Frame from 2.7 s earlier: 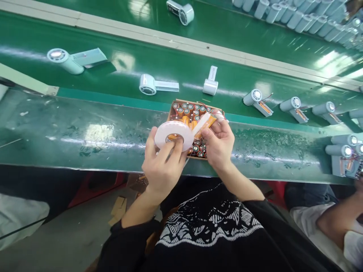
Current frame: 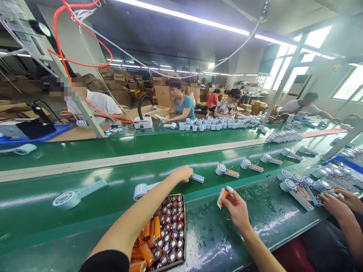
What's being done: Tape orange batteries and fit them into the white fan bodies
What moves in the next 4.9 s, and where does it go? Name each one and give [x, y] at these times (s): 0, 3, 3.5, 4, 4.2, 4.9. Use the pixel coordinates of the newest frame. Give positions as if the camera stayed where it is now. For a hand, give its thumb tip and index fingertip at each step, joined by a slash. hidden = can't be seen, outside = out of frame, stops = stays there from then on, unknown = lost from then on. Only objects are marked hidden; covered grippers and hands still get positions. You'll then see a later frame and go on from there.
white tape roll: hidden outside outside outside outside [135, 261]
orange battery: [223, 198] [195, 179] stops
left hand: [192, 181]/[191, 177] outside outside outside/[111, 270] outside/[121, 271] outside/[141, 258]
right hand: [222, 198]/[223, 188] [188, 195]/[188, 195] outside [155, 240]/[145, 246] [150, 238]/[156, 240] [159, 236]/[162, 221]

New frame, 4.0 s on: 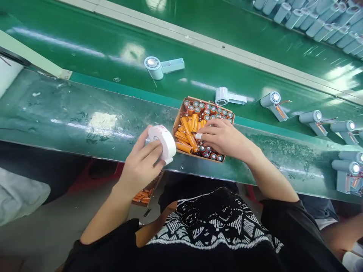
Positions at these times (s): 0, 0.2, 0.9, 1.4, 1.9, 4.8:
white tape roll: [161, 144] [170, 144] [187, 146] [191, 141] [206, 144] [127, 134]
white fan body: [229, 97] [229, 97] [229, 97] [229, 97] [229, 97] [280, 102]
orange battery: hidden [202, 133] [220, 141] [224, 148] [249, 133] hidden
left hand: [162, 154]/[173, 145] [169, 156]/[180, 150] [179, 154]/[195, 149] [186, 149]/[198, 145] [215, 155]/[219, 150] [224, 98]/[225, 89]
right hand: [204, 141]/[195, 141] [200, 138]/[203, 141] [216, 145]/[222, 135] [212, 153]/[210, 135] [232, 133]/[239, 124] unknown

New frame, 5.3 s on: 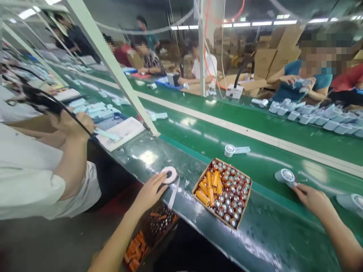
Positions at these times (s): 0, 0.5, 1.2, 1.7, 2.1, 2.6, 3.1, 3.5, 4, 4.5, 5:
white tape roll: [168, 175] [189, 189] [153, 176] [182, 187] [194, 190] [213, 198] [171, 177] stops
white fan body: [287, 178] [355, 215] stops
white fan body: [235, 150] [235, 150] [235, 150] [235, 150] [235, 150] [235, 150] [235, 150] [266, 164] [268, 177] [269, 177] [271, 178]
orange battery: [296, 187] outside stops
orange battery: hidden hidden hidden [209, 184] [211, 192] [237, 189] [315, 224] [332, 247] [318, 217] [280, 181] [279, 185]
left hand: [163, 183]/[168, 176] [184, 198]/[191, 197] [166, 187]/[164, 179] [179, 197]/[187, 194] [187, 198]/[198, 194] [213, 209]/[218, 204] [169, 186]/[173, 175] [254, 168]/[252, 164] [258, 175]/[258, 173] [267, 173]/[267, 172] [269, 176]/[270, 174]
right hand: [291, 188]/[292, 189] [200, 227]/[199, 201] [172, 258]/[180, 265] [214, 183]/[206, 182] [206, 201]/[211, 196] [230, 189]/[232, 184] [310, 225]/[332, 225] [318, 243]/[333, 245] [302, 211]/[312, 206] [274, 182]/[274, 177] [268, 182]/[271, 180]

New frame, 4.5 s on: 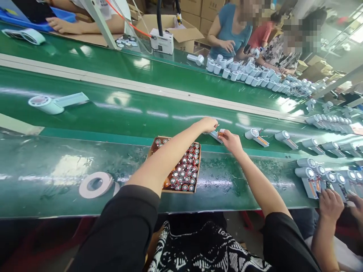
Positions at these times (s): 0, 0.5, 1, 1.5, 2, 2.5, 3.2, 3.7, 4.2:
white tape roll: [96, 184] [96, 184] [96, 184] [94, 182] [108, 198] [71, 208] [127, 194] [152, 184] [156, 176]
orange battery: hidden hidden hidden hidden hidden hidden [170, 181] [174, 174] [176, 177]
left hand: [213, 131]/[214, 130] [215, 132]/[216, 131] [195, 137]/[199, 131] [89, 197]/[91, 186] [108, 212]/[115, 208] [96, 210]/[95, 202] [129, 202]/[135, 198] [152, 192]/[159, 191] [158, 186]/[165, 181]
right hand: [219, 137]/[219, 132] [215, 139]/[217, 136] [237, 145]/[233, 143] [204, 160]/[200, 156] [129, 231]/[138, 233] [131, 253]/[144, 234] [169, 184]/[171, 175] [180, 178]/[179, 171] [175, 183]/[173, 175]

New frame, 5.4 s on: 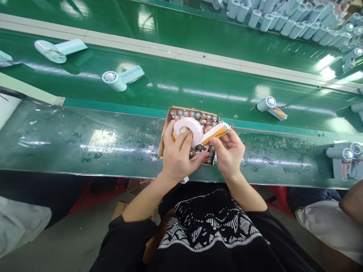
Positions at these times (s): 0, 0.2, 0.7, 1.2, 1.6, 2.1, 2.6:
white tape roll: [188, 132] [189, 134] [187, 129] [188, 134] [193, 144] [126, 135] hidden
white fan body: [121, 79] [121, 79] [121, 79] [121, 79] [121, 79] [121, 79] [187, 87]
orange battery: [216, 134] [216, 134] [213, 134] [217, 134] [228, 131] [263, 141] [274, 145]
left hand: [204, 151]/[197, 135] [201, 149]/[198, 137] [203, 147]/[196, 132] [195, 144]/[196, 140] [189, 152]/[194, 145] [136, 121]/[133, 114] [167, 93]/[167, 95]
right hand: [210, 138]/[214, 125] [209, 138]/[212, 124] [206, 139]/[208, 125] [213, 138]/[218, 127] [229, 132]/[236, 121] [261, 142]/[273, 135] [277, 144]/[279, 137]

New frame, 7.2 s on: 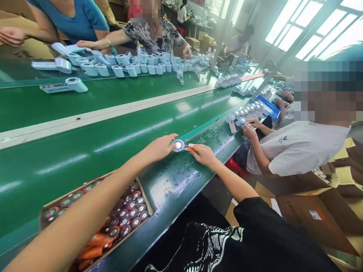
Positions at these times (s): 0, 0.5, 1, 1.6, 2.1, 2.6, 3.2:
white tape roll: hidden hidden outside outside outside [58, 266] [83, 238]
white fan body: [182, 146] [229, 128] stops
orange battery: [191, 149] [229, 133] stops
orange battery: hidden hidden hidden hidden [83, 236] [102, 186] hidden
right hand: [192, 151]/[190, 146] [209, 145]/[211, 140] [131, 218]/[131, 216] outside [77, 251]/[78, 239] [94, 195]/[92, 178] unknown

